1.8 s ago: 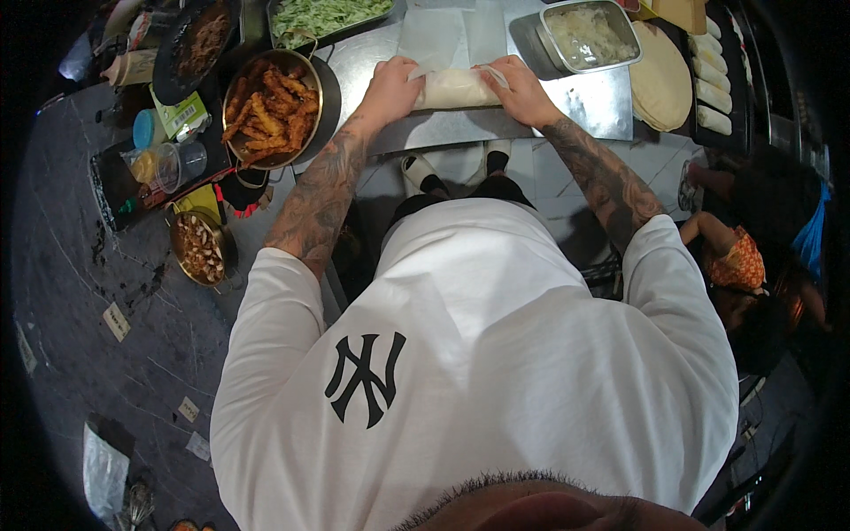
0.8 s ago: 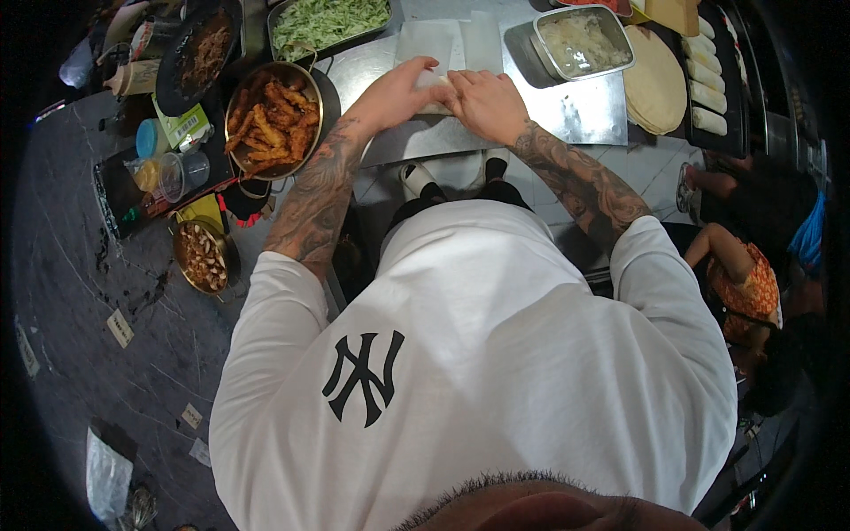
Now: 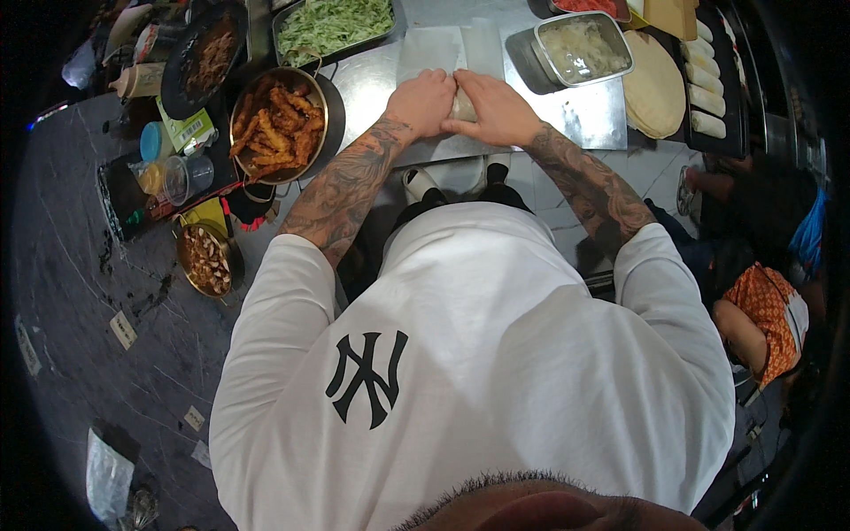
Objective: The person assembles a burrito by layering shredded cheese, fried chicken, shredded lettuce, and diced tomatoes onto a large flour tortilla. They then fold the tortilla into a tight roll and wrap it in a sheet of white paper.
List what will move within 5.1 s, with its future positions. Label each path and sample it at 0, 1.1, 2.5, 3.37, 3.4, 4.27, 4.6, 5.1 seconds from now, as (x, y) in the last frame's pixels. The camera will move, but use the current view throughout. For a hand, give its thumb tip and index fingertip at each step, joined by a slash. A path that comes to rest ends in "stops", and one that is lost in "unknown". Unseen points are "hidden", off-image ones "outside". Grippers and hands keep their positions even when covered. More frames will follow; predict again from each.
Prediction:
left hand: (455, 121)/(445, 89) (458, 137)/(453, 92) (453, 122)/(449, 91) (454, 121)/(450, 77) (455, 121)/(451, 71) (436, 130)/(430, 90) (446, 139)/(435, 100) (446, 131)/(433, 95)
right hand: (450, 118)/(458, 82) (473, 122)/(467, 92) (473, 111)/(466, 87) (465, 114)/(464, 87) (464, 114)/(463, 86) (450, 128)/(446, 95) (454, 125)/(452, 95) (458, 108)/(446, 64)

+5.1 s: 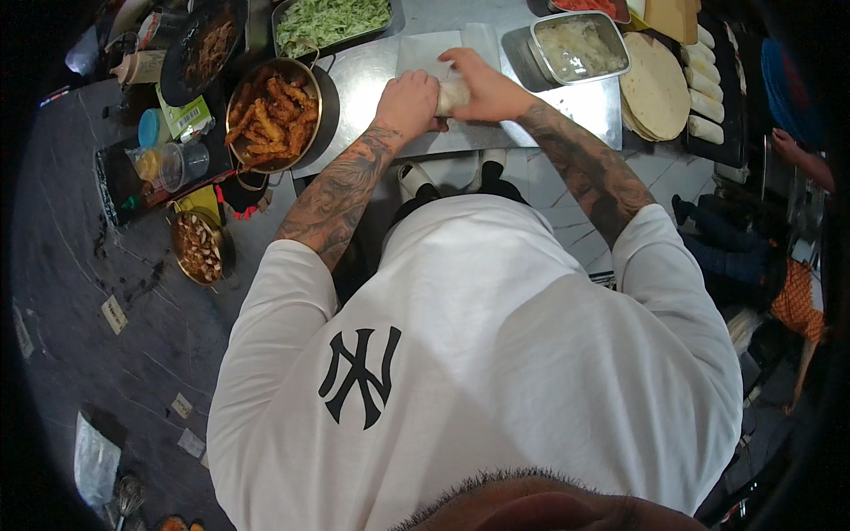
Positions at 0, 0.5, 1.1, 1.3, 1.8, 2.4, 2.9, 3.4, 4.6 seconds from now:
left hand: (439, 126)/(427, 90) (440, 125)/(432, 94) (442, 120)/(435, 89) (441, 122)/(436, 84) (446, 125)/(451, 46) (445, 61)/(438, 48) (441, 52)/(430, 51) stops
right hand: (452, 103)/(441, 59) (463, 121)/(459, 85) (447, 118)/(449, 86) (449, 120)/(448, 87) (450, 124)/(445, 90) (444, 119)/(443, 91) (444, 123)/(442, 97) (444, 124)/(443, 96) (438, 126)/(431, 97)

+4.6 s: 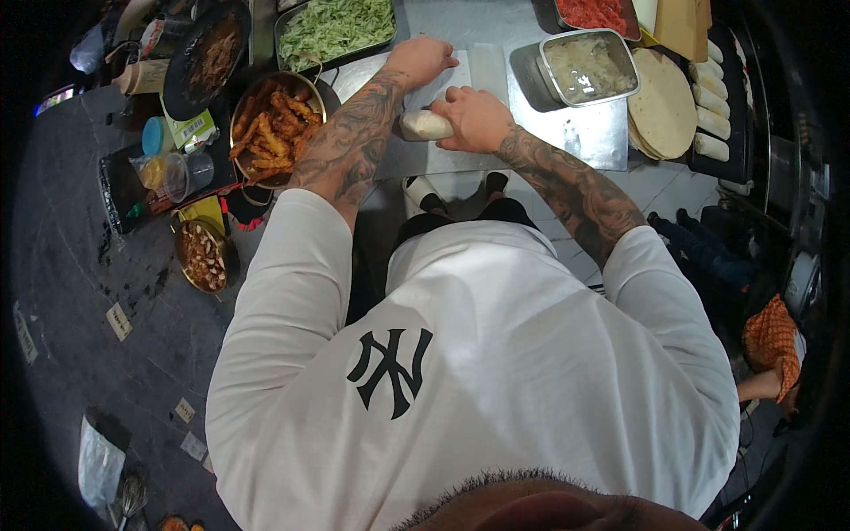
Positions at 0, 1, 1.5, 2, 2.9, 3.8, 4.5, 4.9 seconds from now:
rolled flour tortilla burrito: (444, 125) (458, 120) (457, 118) (456, 127) (457, 125) stops
left hand: (455, 63)/(442, 59) (458, 148)/(438, 113) (458, 144)/(448, 110) (459, 150)/(450, 116) (451, 157)/(452, 104) (452, 137)/(448, 111) (454, 134)/(446, 107) (453, 143)/(457, 88)
right hand: (444, 142)/(437, 113) (461, 104)/(451, 82) (472, 100)/(472, 95) (459, 145)/(466, 116) (467, 137)/(463, 106) (474, 131)/(463, 84) (464, 133)/(465, 105) (469, 130)/(468, 105)

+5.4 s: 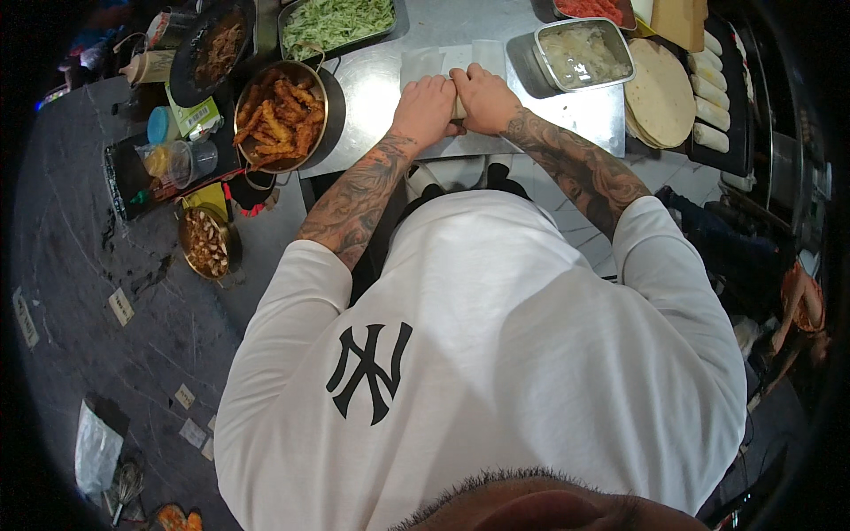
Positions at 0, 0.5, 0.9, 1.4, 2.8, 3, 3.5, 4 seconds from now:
left hand: (457, 130)/(450, 91) (457, 125)/(449, 92) (453, 130)/(450, 91) (456, 120)/(446, 88) (448, 103)/(442, 82) (453, 110)/(446, 89) (424, 76)/(413, 61) (433, 66)/(423, 62)
right hand: (462, 121)/(461, 85) (464, 117)/(454, 79) (464, 119)/(461, 88) (461, 115)/(456, 85) (466, 108)/(462, 81) (467, 110)/(462, 83) (453, 118)/(435, 82) (447, 121)/(423, 94)

